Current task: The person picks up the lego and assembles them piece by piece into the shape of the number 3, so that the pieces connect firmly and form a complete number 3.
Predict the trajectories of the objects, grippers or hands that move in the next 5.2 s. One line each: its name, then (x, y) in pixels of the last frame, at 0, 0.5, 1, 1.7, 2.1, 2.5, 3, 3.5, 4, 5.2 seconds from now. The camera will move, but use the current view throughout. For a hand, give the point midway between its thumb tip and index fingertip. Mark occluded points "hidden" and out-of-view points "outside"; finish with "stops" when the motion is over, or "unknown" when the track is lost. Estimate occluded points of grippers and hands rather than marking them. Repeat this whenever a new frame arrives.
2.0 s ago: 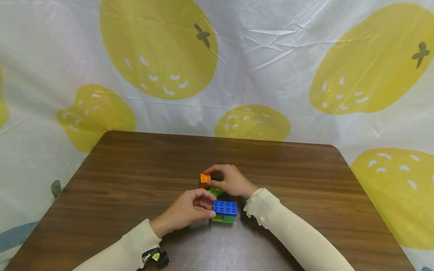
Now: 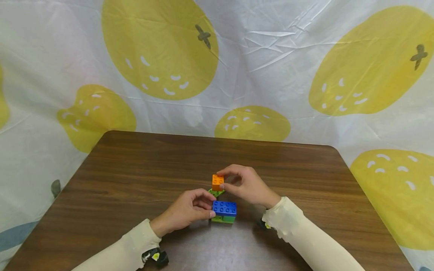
orange square lego brick: (218, 182) (219, 185) (221, 188) (225, 195) (227, 197) (230, 199) (231, 200) (232, 201) stops
right hand: (221, 179) (221, 182) (223, 184) (228, 189) (230, 191) (232, 194) (233, 195) (234, 197) (234, 198) (233, 200)

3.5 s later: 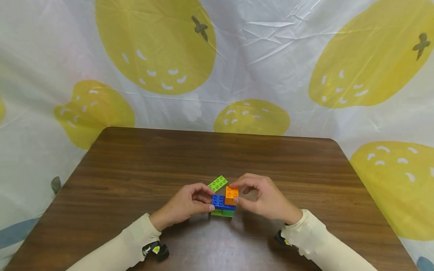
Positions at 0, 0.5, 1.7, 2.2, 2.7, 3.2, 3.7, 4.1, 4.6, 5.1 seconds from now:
right hand: (233, 191) (233, 193) (232, 195) (232, 194) (232, 190) (231, 182) (230, 175) (227, 172) (223, 172) (220, 174)

